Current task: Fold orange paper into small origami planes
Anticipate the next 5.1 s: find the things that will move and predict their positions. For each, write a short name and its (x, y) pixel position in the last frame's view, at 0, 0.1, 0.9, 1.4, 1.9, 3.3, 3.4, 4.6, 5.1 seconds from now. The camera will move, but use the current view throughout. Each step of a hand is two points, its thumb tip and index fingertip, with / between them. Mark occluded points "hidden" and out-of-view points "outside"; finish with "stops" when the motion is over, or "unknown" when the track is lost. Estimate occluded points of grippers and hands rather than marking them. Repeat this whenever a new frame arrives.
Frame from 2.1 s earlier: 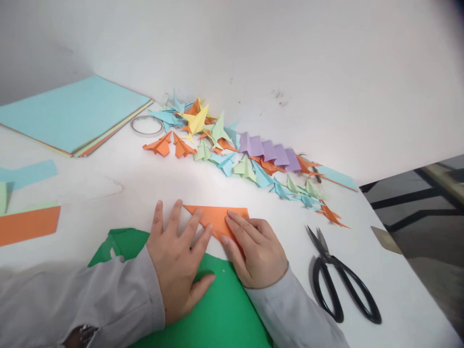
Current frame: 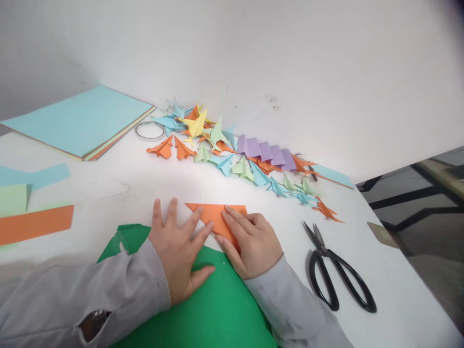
folded orange paper sheet: (218, 218) (218, 219) (222, 220) (226, 213) (234, 220) (225, 212) stops
left hand: (215, 265)/(213, 223) (216, 266)/(213, 224) (225, 293)/(227, 241) (221, 274)/(224, 228) (219, 281)/(229, 239) (225, 294)/(237, 246) (226, 295)/(238, 246) (215, 242)/(205, 201) (216, 243)/(207, 203)
right hand: (219, 234)/(223, 211) (219, 233)/(223, 211) (226, 222)/(219, 212) (228, 217)/(224, 208) (255, 207)/(233, 202) (233, 218)/(227, 208) stops

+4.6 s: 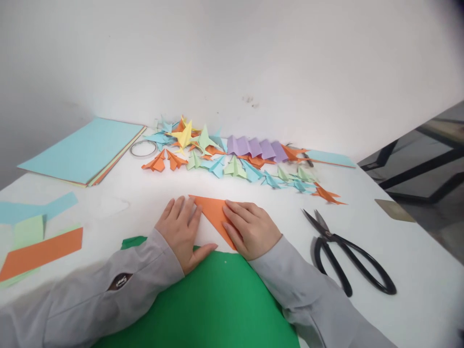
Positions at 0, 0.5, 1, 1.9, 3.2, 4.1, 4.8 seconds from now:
folded orange paper sheet: (217, 215) (218, 214) (220, 212) (224, 213) (202, 250) (198, 261) (199, 259)
left hand: (214, 244)/(200, 206) (215, 244)/(203, 208) (214, 238)/(204, 206) (212, 239)/(211, 208) (221, 207)/(219, 207) (218, 203)/(214, 211) (218, 200)/(216, 201)
right hand: (226, 222)/(223, 207) (228, 221)/(225, 207) (230, 225)/(225, 207) (227, 227)/(229, 200) (227, 228)/(224, 233) (212, 237)/(219, 241) (211, 235)/(218, 242)

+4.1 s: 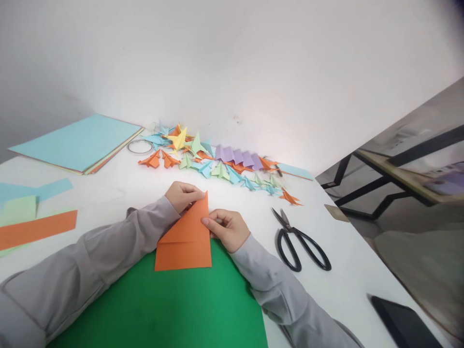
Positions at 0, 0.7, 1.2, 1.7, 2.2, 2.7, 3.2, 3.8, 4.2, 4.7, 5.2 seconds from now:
folded orange paper sheet: (187, 241) (188, 239) (219, 222) (211, 213) (211, 213) (210, 213) (210, 214) (209, 212) (209, 213) (208, 212) (209, 204)
left hand: (206, 194)/(203, 201) (207, 191)/(205, 194) (191, 189)/(191, 192) (201, 219)/(202, 208) (203, 227)/(205, 212) (202, 228)/(196, 206) (202, 229)/(196, 206) (202, 228)/(197, 208) (202, 229)/(196, 206) (196, 235)/(202, 212) (195, 211)/(197, 199)
right hand: (200, 219)/(205, 226) (200, 218)/(205, 227) (228, 201)/(230, 195) (216, 216)/(215, 212) (216, 216)/(213, 210) (216, 217)/(212, 211) (216, 217)/(214, 212) (216, 216)/(214, 211) (216, 216)/(215, 211) (216, 216)/(214, 209) (194, 224)/(199, 208)

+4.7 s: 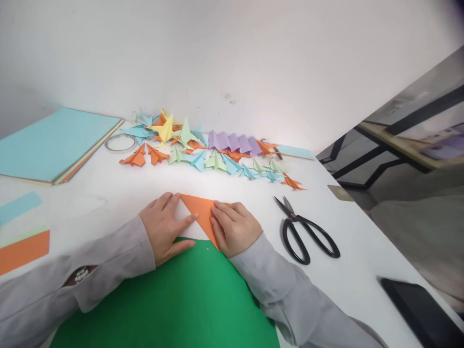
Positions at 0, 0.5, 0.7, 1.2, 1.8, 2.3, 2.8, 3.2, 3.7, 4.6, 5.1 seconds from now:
folded orange paper sheet: (204, 213) (205, 203) (205, 201) (211, 211) (212, 208) (207, 194) (212, 197) (207, 205) (204, 224) (204, 210) (208, 214)
left hand: (193, 240)/(197, 213) (189, 213)/(191, 198) (190, 210)/(190, 197) (197, 209)/(185, 192) (197, 208)/(190, 189) (192, 198)/(193, 185) (204, 188)/(192, 179) (189, 180)/(191, 178) (186, 176)/(186, 163) (191, 180)/(188, 170) (193, 198)/(195, 182)
right hand: (213, 217)/(210, 208) (189, 229)/(194, 209) (186, 224)/(192, 208) (198, 236)/(199, 224) (192, 236)/(197, 219) (186, 217)/(191, 202) (183, 220)/(193, 196) (190, 244)/(193, 227) (182, 191)/(187, 183) (190, 242)/(192, 231) (197, 254)/(195, 241)

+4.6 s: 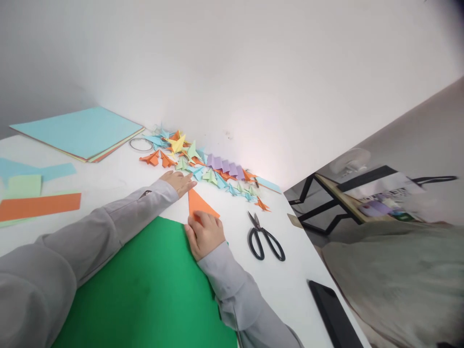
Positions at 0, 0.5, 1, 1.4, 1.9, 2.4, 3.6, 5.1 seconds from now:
folded orange paper sheet: (199, 206) (201, 210) (203, 206) (203, 172) (205, 198) (201, 200) (196, 201) (196, 208)
left hand: (194, 182)/(192, 176) (192, 196)/(195, 186) (189, 200)/(187, 186) (190, 176)/(179, 172) (201, 190)/(203, 191) (203, 196)/(202, 194) (195, 193)/(201, 190) (205, 196)/(202, 194)
right hand: (187, 224)/(187, 220) (190, 233)/(188, 227) (197, 227)/(205, 211) (212, 192)/(225, 188) (216, 198)/(216, 197) (214, 197)/(211, 196) (212, 201)/(210, 195) (209, 199)/(209, 199)

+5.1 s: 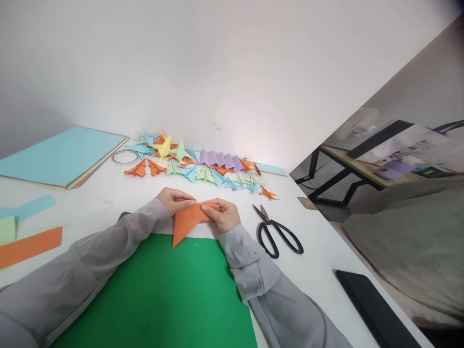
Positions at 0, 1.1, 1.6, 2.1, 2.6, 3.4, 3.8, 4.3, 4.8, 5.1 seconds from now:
folded orange paper sheet: (190, 217) (197, 217) (197, 218) (194, 218) (189, 224) (188, 222) (188, 222) (188, 223) stops
left hand: (197, 203)/(195, 200) (202, 200)/(194, 213) (201, 198)/(187, 213) (195, 198)/(185, 211) (201, 205)/(196, 209) (201, 202)/(190, 211) (198, 207)/(195, 209) (199, 205)/(195, 209) (197, 212)/(196, 213) (196, 211)/(196, 212)
right hand: (202, 205)/(203, 205) (207, 204)/(207, 203) (205, 206)/(204, 204) (205, 208)/(206, 204) (200, 210)/(201, 210) (198, 208)/(199, 212) (198, 209)/(200, 212) (197, 210)/(199, 212) stops

